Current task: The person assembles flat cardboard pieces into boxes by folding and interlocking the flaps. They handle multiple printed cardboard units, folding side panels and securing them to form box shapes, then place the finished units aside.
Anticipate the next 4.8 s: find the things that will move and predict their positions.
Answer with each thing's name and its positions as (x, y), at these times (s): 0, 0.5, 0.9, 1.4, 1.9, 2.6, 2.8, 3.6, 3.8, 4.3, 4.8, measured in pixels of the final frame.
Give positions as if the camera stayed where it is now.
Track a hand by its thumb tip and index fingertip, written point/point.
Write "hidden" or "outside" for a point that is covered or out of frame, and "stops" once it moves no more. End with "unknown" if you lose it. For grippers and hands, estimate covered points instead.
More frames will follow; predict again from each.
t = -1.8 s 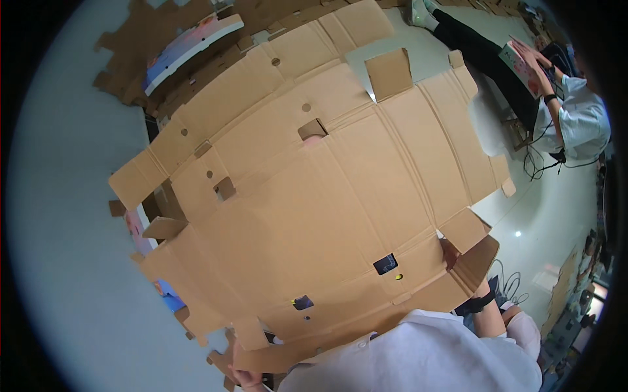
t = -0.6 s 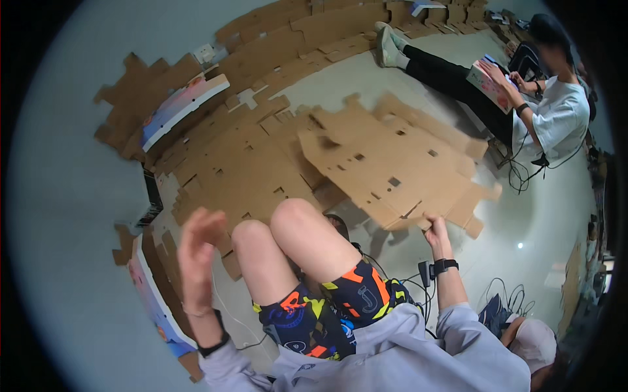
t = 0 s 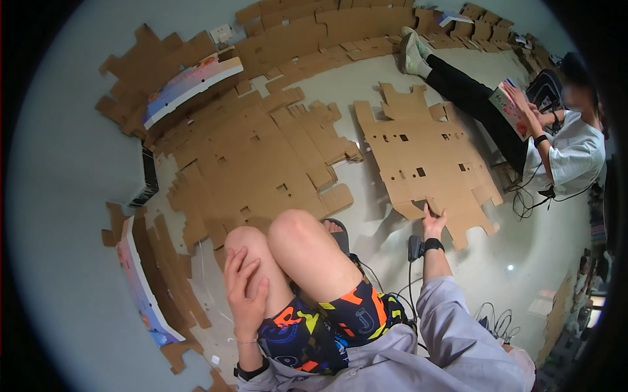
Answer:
die-cut cardboard box blank with printed underside: (428, 162) (507, 91) stops
die-cut cardboard box blank with printed underside: (257, 174) (257, 174) (248, 176) (203, 189) (240, 175) (248, 179) (248, 179) (251, 176) (246, 169) (234, 163) (232, 138)
left hand: (264, 279)/(258, 263) (263, 275)/(261, 262) (263, 278)/(261, 265) (211, 249)/(225, 241) (227, 265)/(233, 259) (245, 273)/(251, 268) (247, 269)/(252, 267) (218, 260)/(221, 264) (199, 246)/(198, 252) (185, 216)/(177, 219) (147, 171)/(147, 169)
right hand: (444, 209)/(436, 204) (353, 207)/(365, 200) (345, 203)/(353, 191) (247, 45)/(251, 62) (340, 143)/(345, 151) (326, 182)/(323, 180) (342, 203)/(351, 197) (333, 177)/(335, 182) (328, 154)/(328, 161) (335, 148)/(338, 152) (338, 126)/(314, 136)

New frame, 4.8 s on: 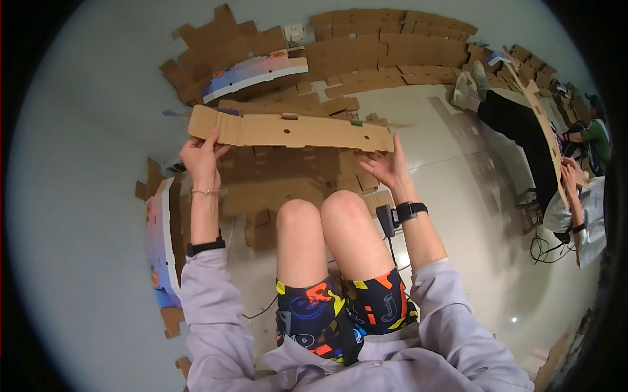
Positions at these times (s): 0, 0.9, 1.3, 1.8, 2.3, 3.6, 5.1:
die-cut cardboard box blank with printed underside: (294, 125) (347, 185) (337, 199) (327, 190) (319, 201) (318, 230) (319, 250)
left hand: (214, 129)/(213, 129) (272, 299)/(273, 281) (264, 311)/(266, 298) (283, 263)/(271, 251) (301, 295)/(284, 260) (303, 294)/(281, 285) (192, 306)/(190, 295)
right hand: (392, 135)/(368, 140) (431, 297)/(423, 280) (468, 312)/(476, 303) (375, 288)/(377, 243) (391, 271)/(374, 241) (355, 274)/(380, 265) (467, 239)/(480, 223)

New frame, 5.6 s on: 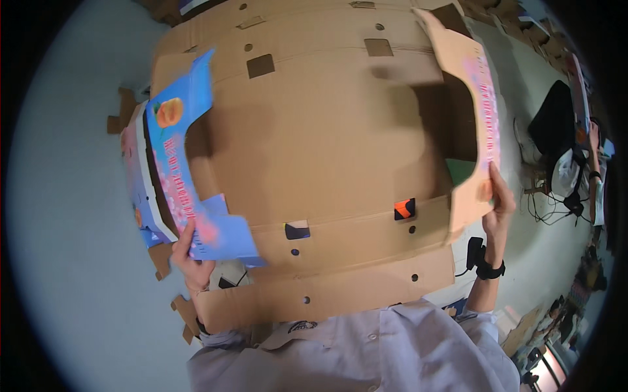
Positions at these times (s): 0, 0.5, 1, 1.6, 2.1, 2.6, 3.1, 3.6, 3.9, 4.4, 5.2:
die-cut cardboard box blank with printed underside: (329, 135) (331, 134) (327, 138) (331, 135) (327, 135) (326, 136) (333, 135) (330, 133) (331, 132) (333, 137) (337, 149)
left hand: (209, 246)/(187, 217) (196, 235)/(178, 213) (191, 236)/(172, 213) (185, 241)/(167, 207) (194, 235)/(178, 208) (197, 233)/(181, 206) (195, 231)/(181, 204) (201, 235)/(188, 207) (182, 230)/(179, 204) (143, 106)/(165, 112) (180, 92)/(195, 100)
right hand: (479, 190)/(489, 159) (475, 193)/(485, 152) (493, 211)/(502, 183) (494, 177)/(499, 165) (469, 168)/(480, 147) (473, 166)/(481, 144) (492, 197)/(481, 148) (468, 167)/(476, 130) (499, 161)/(480, 129) (470, 29)/(450, 55) (477, 42)/(456, 61)

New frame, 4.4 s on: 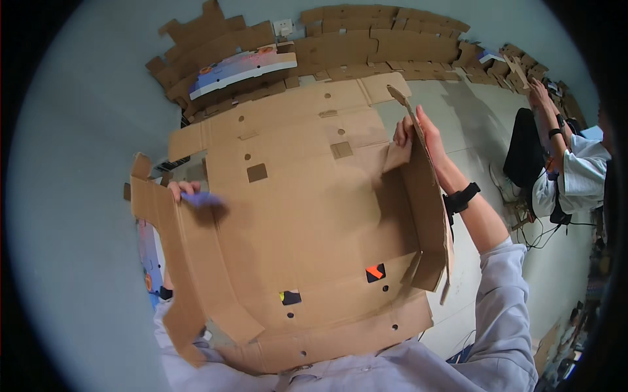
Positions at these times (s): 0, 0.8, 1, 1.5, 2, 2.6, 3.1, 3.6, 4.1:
die-cut cardboard box blank with printed underside: (312, 220) (316, 229) (319, 236) (319, 231) (317, 235) (316, 237) (314, 236) (314, 229) (324, 252)
left hand: (171, 187)/(188, 195) (200, 182)/(210, 189) (121, 211)/(128, 203) (161, 126)/(164, 138) (246, 137)/(237, 130) (249, 174)/(237, 156) (254, 203)/(238, 177) (253, 182)/(247, 162) (252, 225)/(268, 201)
right hand: (414, 107)/(401, 136) (422, 117)/(407, 140) (503, 114)/(490, 114) (421, 72)/(413, 81) (371, 98)/(375, 98) (353, 143)/(358, 127) (354, 170)/(349, 145) (359, 152)/(352, 141) (369, 207)/(366, 195)

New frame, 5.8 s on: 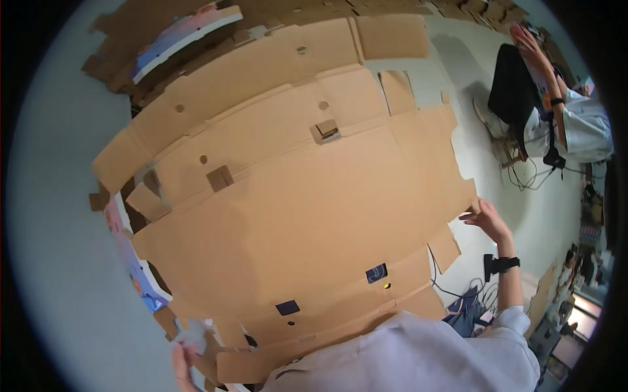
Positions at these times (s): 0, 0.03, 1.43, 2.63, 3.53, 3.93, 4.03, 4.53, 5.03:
die-cut cardboard box blank with printed underside: (299, 220) (300, 220) (430, 112) (521, 84) stops
die-cut cardboard box blank with printed underside: (257, 118) (257, 118) (257, 118) (241, 126) (265, 223) (281, 187) (291, 179) (275, 185) (283, 179)
left hand: (173, 339)/(186, 339) (183, 344)/(198, 340) (198, 214)/(200, 200) (245, 253)/(245, 248) (176, 380)/(150, 353) (286, 358)/(265, 341) (282, 340)/(270, 328) (237, 301)/(238, 286) (253, 304)/(254, 296)
right hand: (482, 194)/(467, 195) (481, 200)/(466, 200) (456, 171)/(453, 170) (320, 127)/(327, 119) (481, 251)/(488, 238) (434, 256)/(437, 245) (431, 250)/(435, 232) (426, 242)/(458, 186) (411, 257)/(385, 251)

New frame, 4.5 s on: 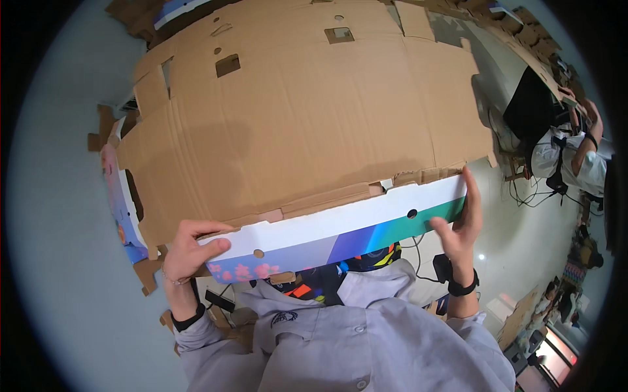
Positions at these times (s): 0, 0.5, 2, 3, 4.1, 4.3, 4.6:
die-cut cardboard box blank with printed underside: (299, 122) (302, 124) (282, 119) (295, 131) (300, 128) (287, 125) (290, 124)
left hand: (230, 246)/(233, 232) (245, 254)/(249, 243) (286, 180)/(286, 141) (298, 271)/(259, 210) (206, 298)/(198, 281) (196, 289)/(190, 274) (189, 282)/(185, 266)
right hand: (429, 215)/(466, 169) (410, 231)/(388, 217) (346, 192)/(337, 148) (417, 251)/(429, 181) (475, 195)/(456, 165) (468, 199)/(447, 170) (464, 187)/(452, 168)

